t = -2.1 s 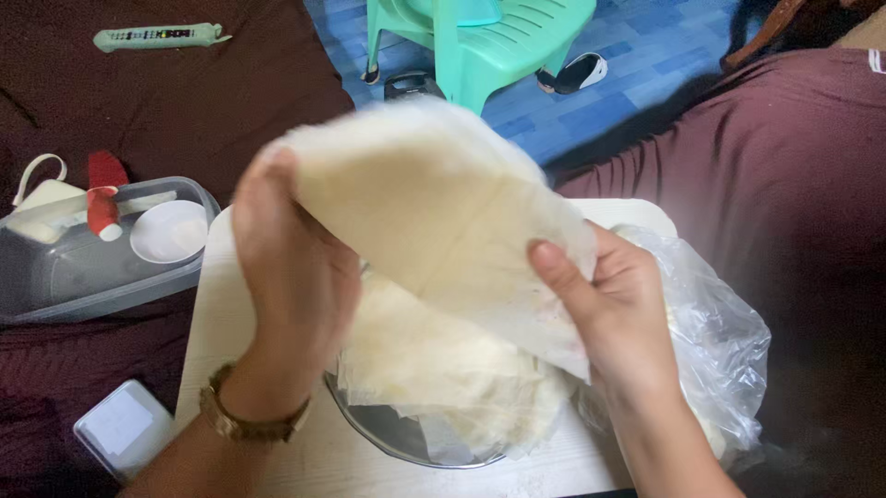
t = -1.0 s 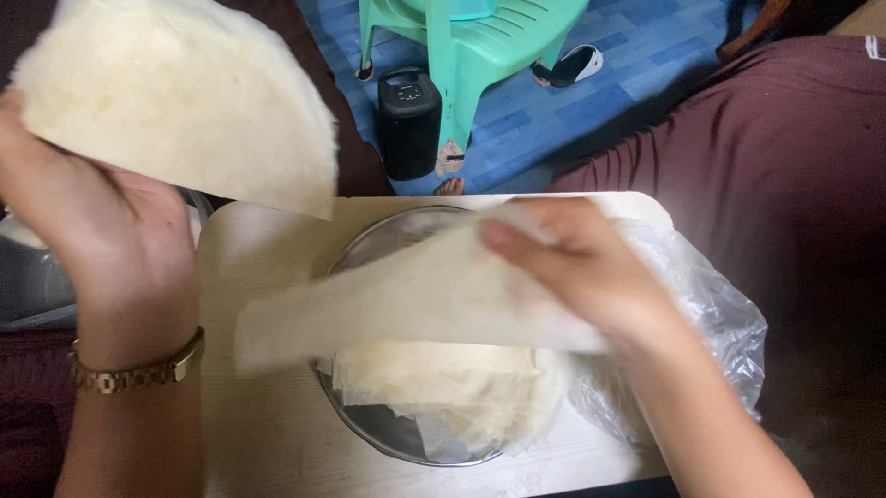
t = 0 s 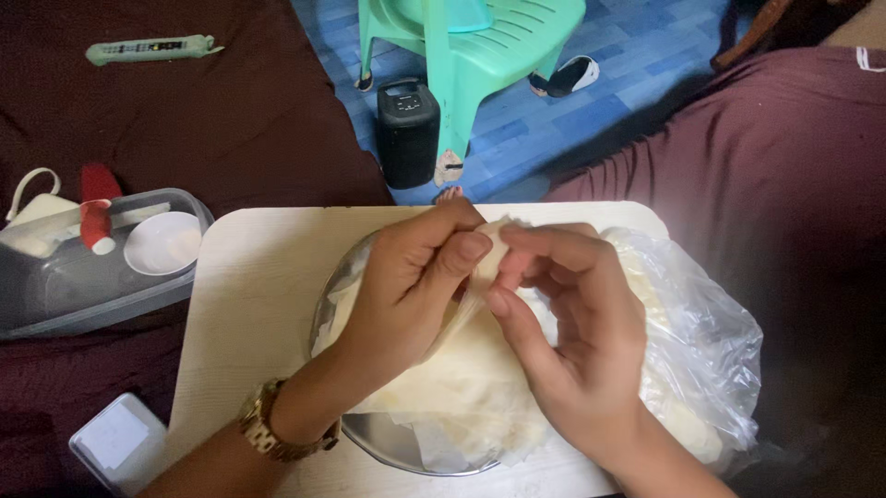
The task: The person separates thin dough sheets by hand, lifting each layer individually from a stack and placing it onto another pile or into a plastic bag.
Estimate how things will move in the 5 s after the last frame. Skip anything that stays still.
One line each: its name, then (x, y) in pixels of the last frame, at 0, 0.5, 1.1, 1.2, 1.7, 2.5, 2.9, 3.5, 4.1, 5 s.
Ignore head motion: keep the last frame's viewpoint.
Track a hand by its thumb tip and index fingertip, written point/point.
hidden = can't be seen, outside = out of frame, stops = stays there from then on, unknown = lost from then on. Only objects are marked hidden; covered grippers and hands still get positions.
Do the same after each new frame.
stack of half-round dough sheets: (473, 284) (500, 273) (498, 283) (498, 283) (495, 296) (490, 289) (489, 296) (450, 229) (456, 234) (473, 262)
thin half-round dough sheet: hidden hidden hidden hidden hidden hidden (519, 281) (515, 242) (495, 251) (505, 262)
left hand: (486, 232)/(479, 269) (501, 256)/(485, 274) (506, 271)/(482, 273) (512, 274)/(486, 273) (502, 259)/(471, 263) (487, 277)/(455, 272) (478, 274)/(452, 271) (402, 190)/(425, 166) (488, 266)/(449, 202) (469, 248)/(463, 245)
right hand: (486, 300)/(515, 234) (494, 312)/(534, 264) (531, 283)/(532, 261) (533, 282)/(533, 261) (523, 293)/(521, 263) (527, 270)/(535, 245) (540, 255)/(558, 244) (533, 232)/(537, 198) (492, 221)/(511, 223) (535, 203)/(537, 215)

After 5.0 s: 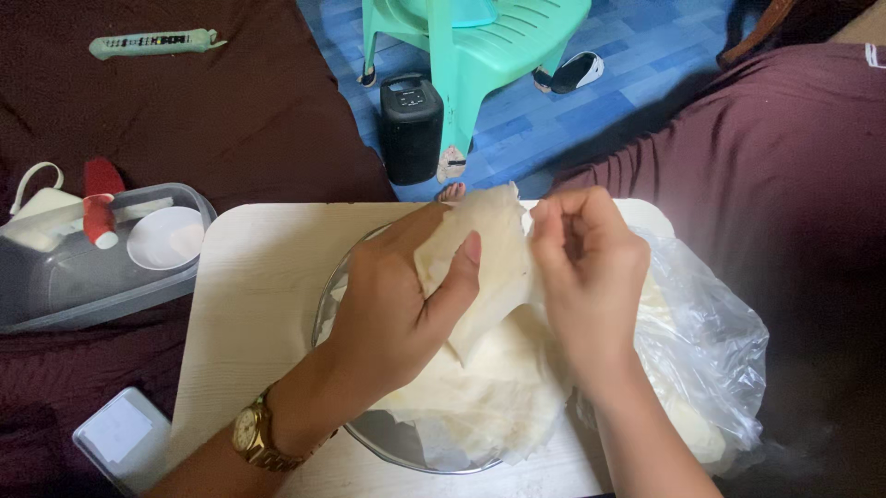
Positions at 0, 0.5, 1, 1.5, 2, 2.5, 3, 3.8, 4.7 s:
stack of half-round dough sheets: (478, 263) (470, 283) (465, 282) (339, 172) (186, 98) (204, 109) (424, 214) (493, 296) (484, 277)
thin half-round dough sheet: (509, 263) (493, 283) (513, 289) (506, 229) (681, 259) (417, 305) (424, 330) hidden hidden
left hand: (473, 249)/(468, 246) (492, 278)/(491, 254) (484, 278)/(486, 262) (275, 165)/(263, 155) (59, 112)/(77, 95) (100, 112)/(102, 108) (426, 204)/(425, 197) (506, 284)/(491, 298) (479, 249)/(451, 257)
right hand: (540, 204)/(542, 216) (506, 224)/(519, 239) (517, 230)/(503, 253) (609, 209)/(577, 225) (775, 216)/(743, 231) (468, 254)/(485, 274) (515, 271)/(530, 209) (504, 306)/(521, 260) (521, 259)/(532, 233)

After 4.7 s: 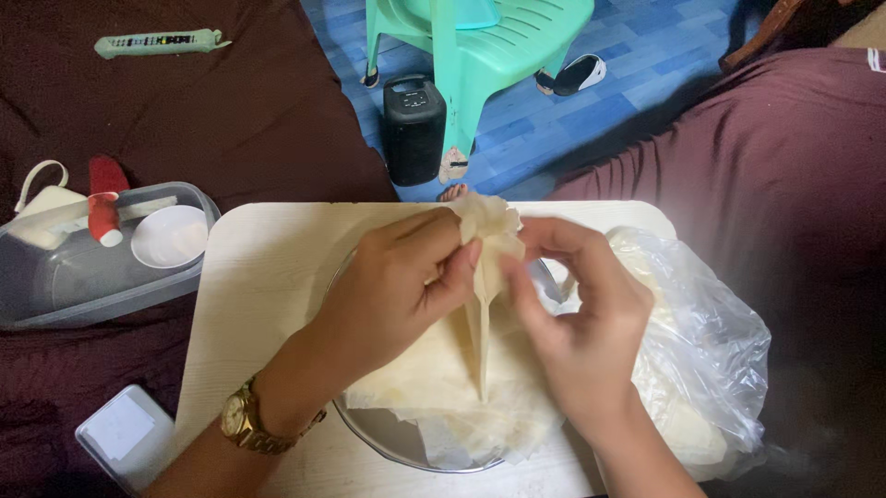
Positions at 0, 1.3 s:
left hand: (478, 249)/(450, 256) (470, 255)/(454, 238)
right hand: (521, 259)/(532, 233) (502, 265)/(513, 242)

